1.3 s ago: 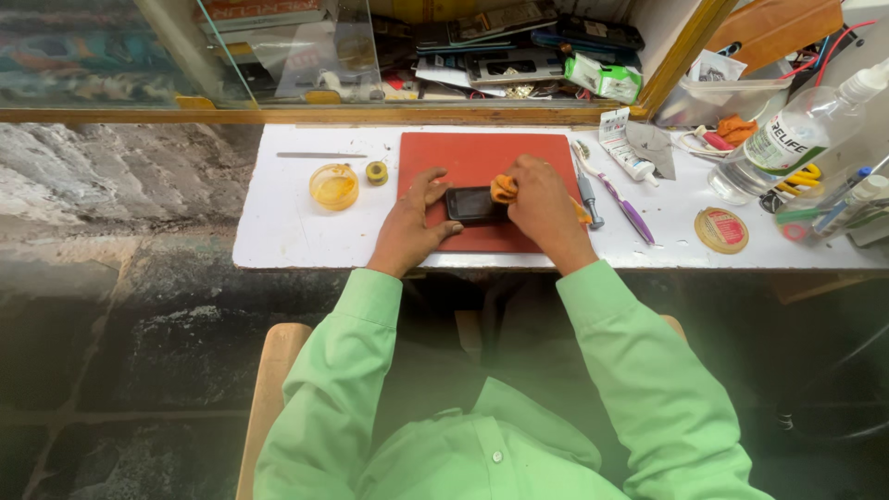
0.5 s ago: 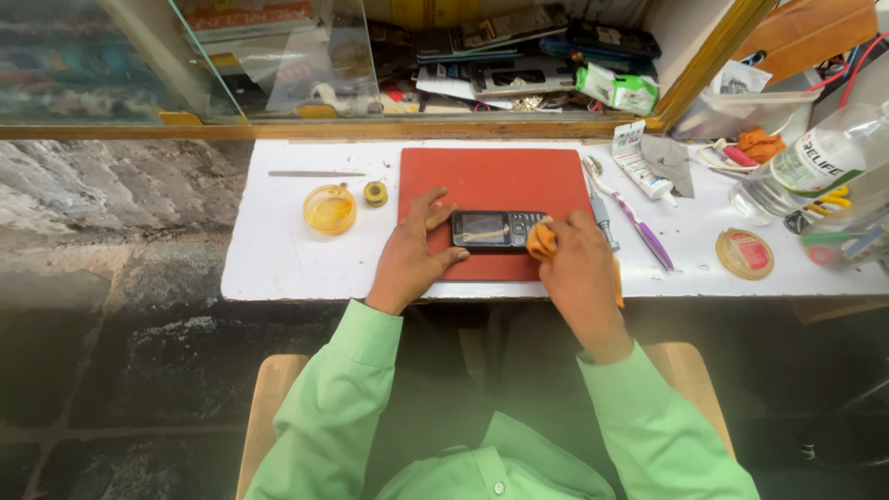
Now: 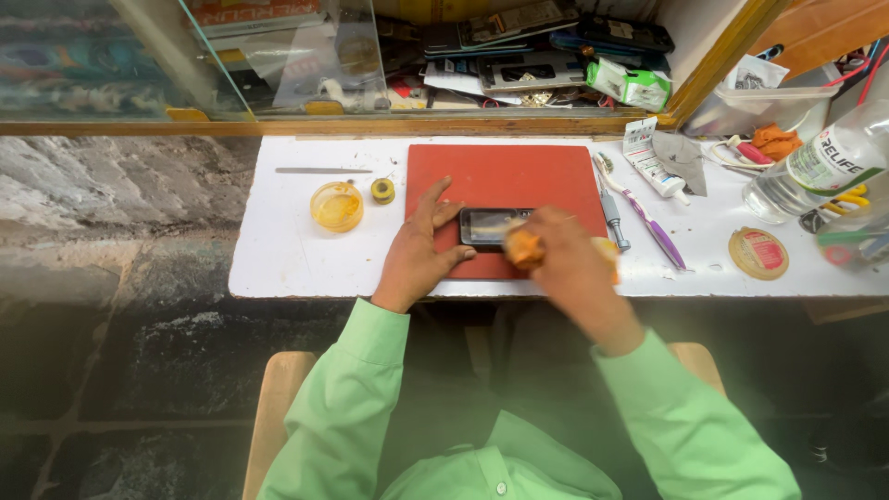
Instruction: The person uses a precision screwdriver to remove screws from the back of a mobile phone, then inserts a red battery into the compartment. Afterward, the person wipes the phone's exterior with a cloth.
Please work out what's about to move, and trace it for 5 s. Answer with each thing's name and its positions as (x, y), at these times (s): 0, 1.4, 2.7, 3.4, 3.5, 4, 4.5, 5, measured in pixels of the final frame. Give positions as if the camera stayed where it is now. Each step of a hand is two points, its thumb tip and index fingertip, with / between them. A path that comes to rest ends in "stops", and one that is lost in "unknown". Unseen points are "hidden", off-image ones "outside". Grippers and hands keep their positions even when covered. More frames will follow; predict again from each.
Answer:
black keypad mobile phone: (503, 228) (523, 218) (516, 210) (469, 234) (463, 234) (481, 230) stops
orange cloth: (525, 247) (481, 230) (556, 230) (502, 244) (498, 242) (523, 227) (541, 206) (527, 207)
left hand: (474, 256)/(446, 179) (467, 241)/(464, 205) (503, 222)/(502, 204) (449, 245)/(455, 224) (450, 249)/(445, 228) (469, 246)/(467, 227) (476, 239)/(459, 218) (473, 241)/(455, 219)
right hand: (538, 260)/(523, 236) (480, 234)/(466, 209) (543, 228)/(545, 193) (495, 250)/(486, 213) (490, 248)/(483, 216) (523, 243)/(522, 206) (542, 214)/(540, 189) (531, 218)/(529, 193)

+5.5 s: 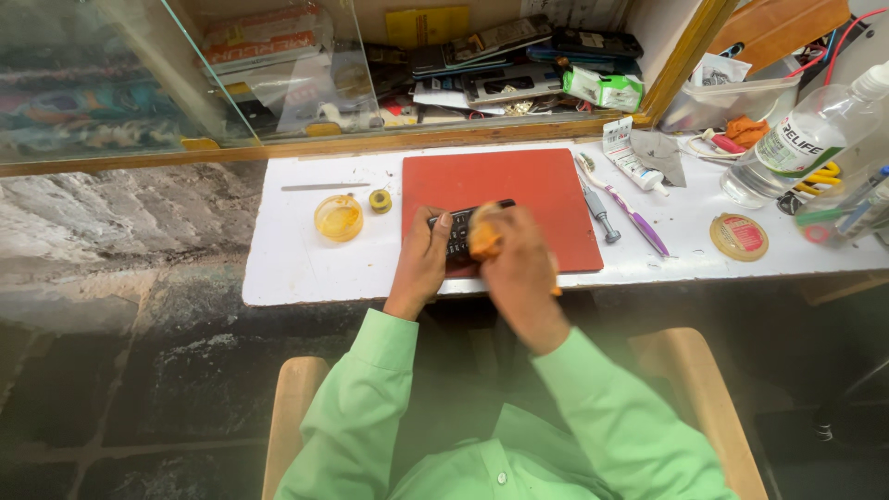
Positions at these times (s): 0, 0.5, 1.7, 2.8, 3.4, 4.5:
black keypad mobile phone: (469, 231) (473, 223) (470, 226) (471, 226) (478, 221) (493, 223)
orange cloth: (486, 236) (502, 207) (519, 216) (508, 217) (692, 108) (692, 146)
left hand: (446, 214)/(448, 219) (449, 211)/(451, 218) (445, 212)/(442, 218) (446, 210)/(449, 219) (440, 208)/(449, 217) (394, 238)/(353, 214)
right hand: (498, 249)/(488, 217) (509, 218)/(501, 197) (522, 212)/(530, 204) (517, 212)/(517, 196) (668, 129)/(694, 86) (495, 249)/(473, 209)

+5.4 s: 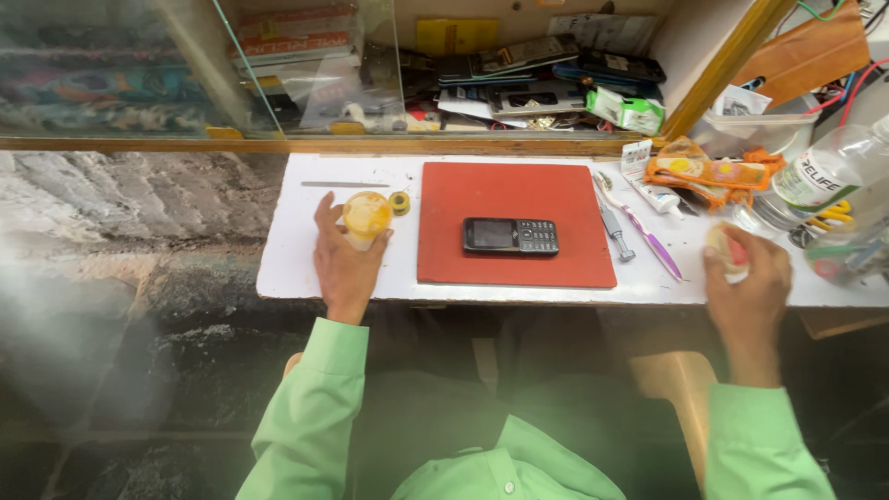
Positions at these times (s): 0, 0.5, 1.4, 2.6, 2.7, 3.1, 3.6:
small clear jar of yellow paste: (367, 217) (384, 223) (379, 226) (389, 227) (390, 226) (387, 241) (408, 259)
round lid with red label: (728, 251) (388, 216) (379, 215) (382, 216) (382, 214) (379, 232) (408, 252)
left hand: (391, 238)/(331, 194) (397, 243)/(357, 201) (400, 238)/(369, 211) (406, 240)/(377, 209) (410, 240)/(378, 210) (400, 251)/(380, 222) (418, 273)/(393, 239)
right hand: (708, 251)/(727, 230) (385, 244)/(388, 207) (424, 167)/(422, 161) unknown

